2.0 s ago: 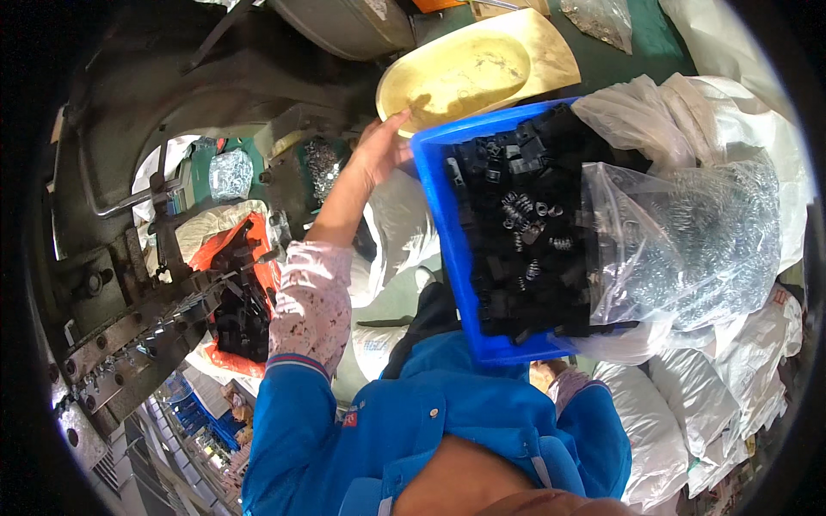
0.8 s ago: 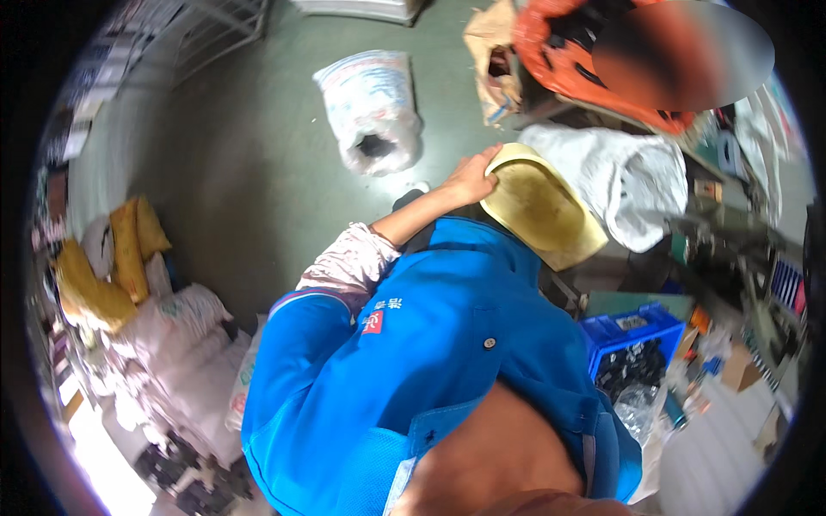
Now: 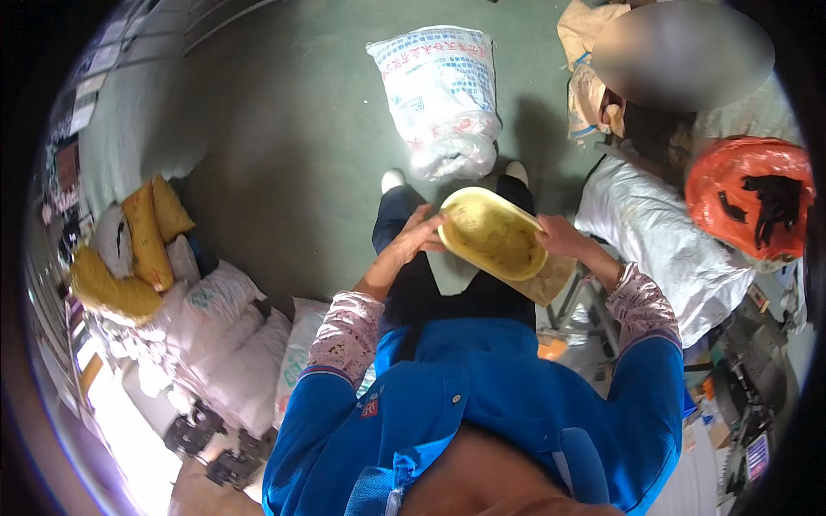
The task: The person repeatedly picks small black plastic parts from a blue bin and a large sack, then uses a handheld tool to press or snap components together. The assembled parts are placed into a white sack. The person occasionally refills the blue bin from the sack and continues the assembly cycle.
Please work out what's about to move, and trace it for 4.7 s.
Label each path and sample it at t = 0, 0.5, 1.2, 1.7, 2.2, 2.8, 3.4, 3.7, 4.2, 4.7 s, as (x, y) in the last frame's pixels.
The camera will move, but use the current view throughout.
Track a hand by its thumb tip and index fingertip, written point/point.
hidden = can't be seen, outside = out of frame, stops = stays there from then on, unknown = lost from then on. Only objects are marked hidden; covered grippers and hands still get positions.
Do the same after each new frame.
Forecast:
yellow plastic scoop: (503, 240) (454, 181) (500, 194) (492, 195) (484, 197) hidden hidden hidden (453, 182) (468, 189)
white woven sack with blue and red print: (439, 101) (434, 99) (437, 109) (430, 114) (434, 119) (491, 111) (512, 100) (499, 92) (478, 99) (473, 100)
heap of small black plastic parts: hidden hidden hidden hidden hidden hidden hidden hidden (449, 164) (471, 172)
left hand: (447, 219)/(432, 207) (430, 163)/(424, 139) (423, 153)/(428, 140) (422, 176)/(420, 163) (404, 154)/(407, 158) (458, 138)/(451, 154) (472, 144)/(465, 162) (426, 124)/(428, 135) (398, 111)/(406, 113) (411, 111)/(417, 113)
right hand: (534, 233)/(539, 227) (469, 166)/(479, 160) (484, 186)/(490, 183) (463, 184)/(471, 174) (466, 175)/(477, 163) (490, 169)/(498, 158) (487, 180)/(493, 169) (483, 170)/(487, 159) (472, 170)/(474, 158) (488, 181)/(496, 166)

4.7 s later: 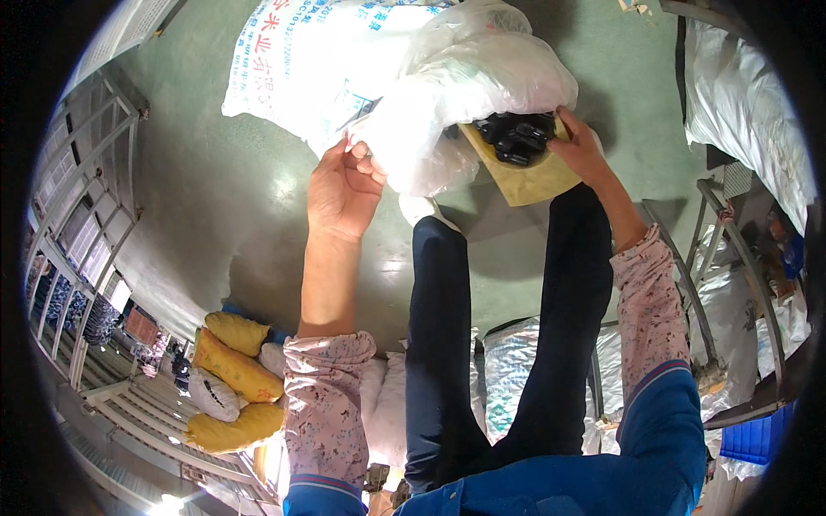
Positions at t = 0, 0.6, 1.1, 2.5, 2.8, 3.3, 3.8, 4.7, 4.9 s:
yellow plastic scoop: (527, 168) (543, 219) (538, 205) (662, 375) (732, 478) hidden hidden hidden hidden
white woven sack with blue and red print: (394, 77) (428, 84) (487, 90) stops
heap of small black plastic parts: (516, 137) (516, 176) (509, 169) (691, 354) hidden hidden hidden hidden hidden
left hand: (344, 140)/(353, 136) (377, 187)/(391, 183) (445, 188)/(442, 179) (562, 304)/(559, 298) (782, 404)/(778, 377) unknown
right hand: (550, 141)/(548, 107) (572, 203)/(555, 161) (563, 191)/(545, 149) (675, 358)/(704, 311) (730, 445)/(769, 413) unknown

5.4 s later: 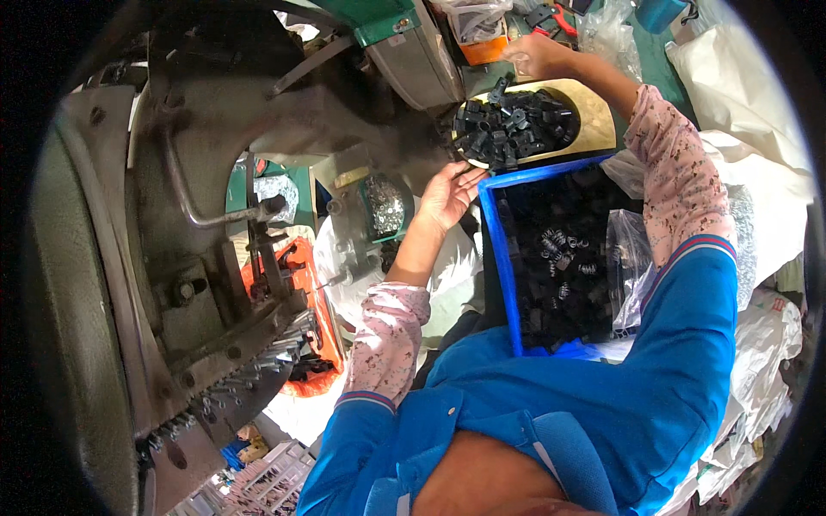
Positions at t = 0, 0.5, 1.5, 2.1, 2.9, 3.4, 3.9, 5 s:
yellow plastic scoop: (536, 123) (507, 176) stops
heap of small black plastic parts: (515, 125) (501, 151) stops
curved black plastic handle: hidden hidden (322, 314) (358, 326) (368, 306) (349, 299) (329, 284) (370, 231)
small black plastic clip: hidden hidden (372, 307) (370, 300) (384, 284) (364, 283) (343, 271) (395, 217)
left hand: (461, 162)/(468, 164) (437, 268)/(441, 255) (316, 313)/(314, 301) (354, 320)/(354, 301) (380, 315)/(368, 291) (356, 309)/(346, 286) (334, 294)/(322, 275) (342, 279)/(336, 254)
right hand: (527, 66)/(503, 64) (513, 76)/(496, 70) (375, 305)/(371, 296) (376, 303)/(371, 289) (395, 284)/(380, 276) (374, 285)/(358, 279) (356, 267)/(340, 261) (423, 194)/(411, 170)

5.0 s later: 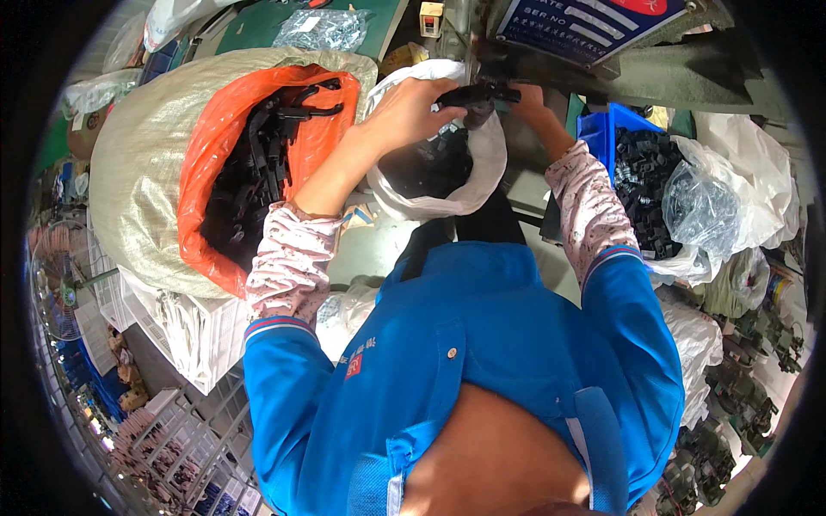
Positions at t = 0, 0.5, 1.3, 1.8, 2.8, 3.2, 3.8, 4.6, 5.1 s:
curved black plastic handle: (462, 97) (491, 97) hidden hidden hidden hidden hidden hidden hidden
small black plastic clip: (505, 94) (534, 95) hidden hidden hidden hidden hidden hidden hidden
curved black plastic handle: hidden hidden hidden (346, 151) (601, 207) (590, 173) (616, 180) (591, 167) (528, 143)
small black plastic sleeve: hidden hidden hidden hidden (612, 230) hidden hidden (623, 186) (564, 152)
small metal coil spring: hidden hidden hidden hidden hidden (613, 213) (626, 212) (629, 186) (576, 145)
left hand: (458, 113)/(457, 87) (466, 120)/(464, 90) (295, 118)/(280, 120) (342, 156)/(349, 132) (611, 229)/(613, 212) (608, 198)/(606, 184) (626, 207)/(623, 194) (609, 194)/(610, 187) (559, 167)/(558, 146)
right hand: (506, 97)/(502, 73) (514, 84)/(516, 65) (477, 89)/(471, 86) (465, 80)/(464, 84) (617, 237)/(621, 226) (614, 214)/(616, 207) (634, 217)/(631, 209) (635, 196)/(636, 181) (589, 150)/(578, 137)

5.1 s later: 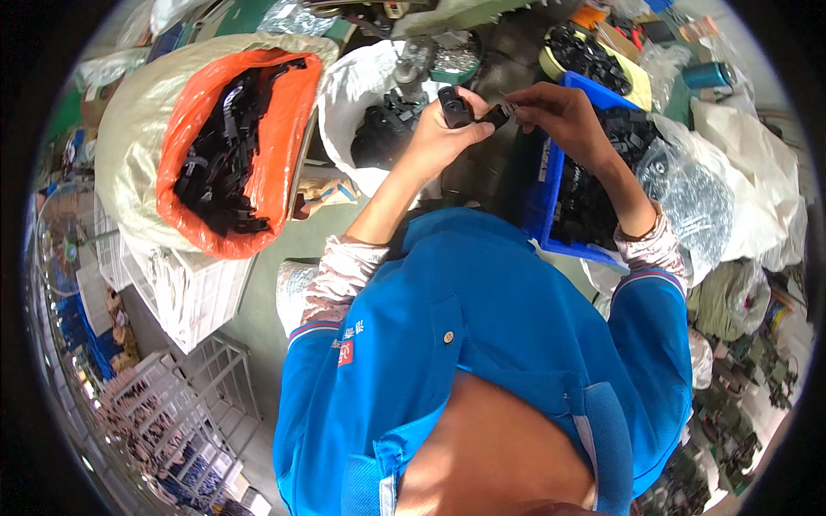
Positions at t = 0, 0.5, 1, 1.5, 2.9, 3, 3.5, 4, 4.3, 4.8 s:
curved black plastic handle: (453, 107) (481, 115) (573, 151) (584, 159) (433, 117) (415, 119) (406, 122) (408, 135) (414, 137) (438, 162)
small black plastic sleeve: (496, 116) (517, 133) (592, 178) (593, 183) (462, 104) (451, 112) (456, 108) (477, 94) (477, 92) (476, 99)
small metal coil spring: (508, 108) (525, 127) (600, 179) (600, 185) (461, 101) (446, 104) (445, 108) (465, 92) (463, 93) (467, 110)
left hand: (489, 132)/(489, 111) (518, 134)/(515, 122) (594, 181)/(594, 173) (598, 188)/(598, 180) (476, 117)/(461, 93) (459, 112)/(443, 95) (432, 116)/(428, 111) (390, 94)/(416, 98) (431, 124)/(426, 121) (456, 145)/(456, 123)
right hand: (523, 112)/(511, 100) (537, 137)/(528, 127) (603, 190)/(605, 179) (605, 191)/(599, 185) (492, 109)/(483, 80) (475, 117)/(467, 98) (471, 111)/(464, 102) (500, 91)/(487, 85) stops

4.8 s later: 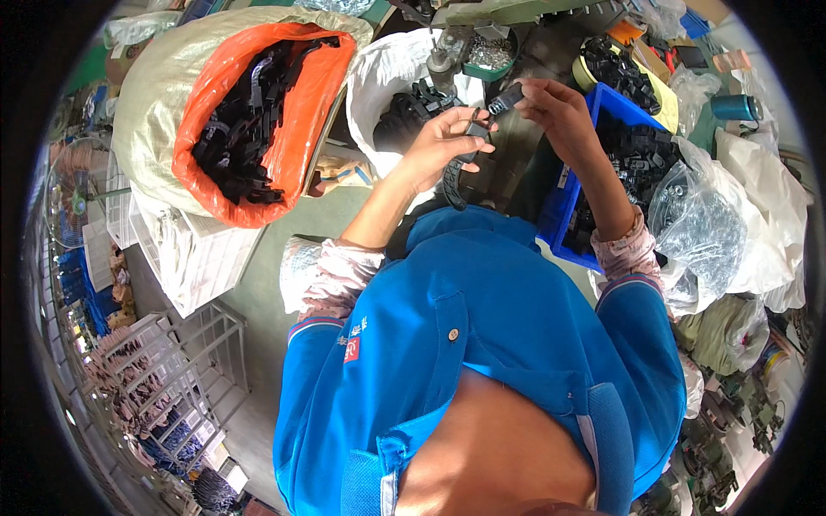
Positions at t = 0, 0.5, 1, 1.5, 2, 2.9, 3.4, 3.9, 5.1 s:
curved black plastic handle: (462, 155) (469, 156) (495, 126) (518, 123) (491, 140) (431, 95) (441, 84) (421, 81) (426, 71)
small black plastic sleeve: (507, 98) (504, 110) (509, 112) (535, 114) (507, 124) (444, 84) hidden hidden hidden
small black plastic clip: hidden hidden hidden hidden hidden (600, 70) (482, 78) (465, 72) (462, 63)
left hand: (482, 140)/(485, 119) (493, 144)/(494, 124) (510, 131)/(499, 111) (527, 131)/(507, 131) (506, 129)/(490, 135) (446, 106)/(428, 115) (445, 99)/(428, 97) (423, 96)/(406, 95) (420, 86)/(405, 80)
right hand: (532, 87)/(519, 82) (520, 101)/(512, 93) (524, 110)/(516, 106) (604, 86)/(598, 77) (623, 50)/(626, 46) (603, 60)/(599, 57) (492, 84)/(488, 72) (480, 67)/(468, 66) (464, 75)/(459, 62)

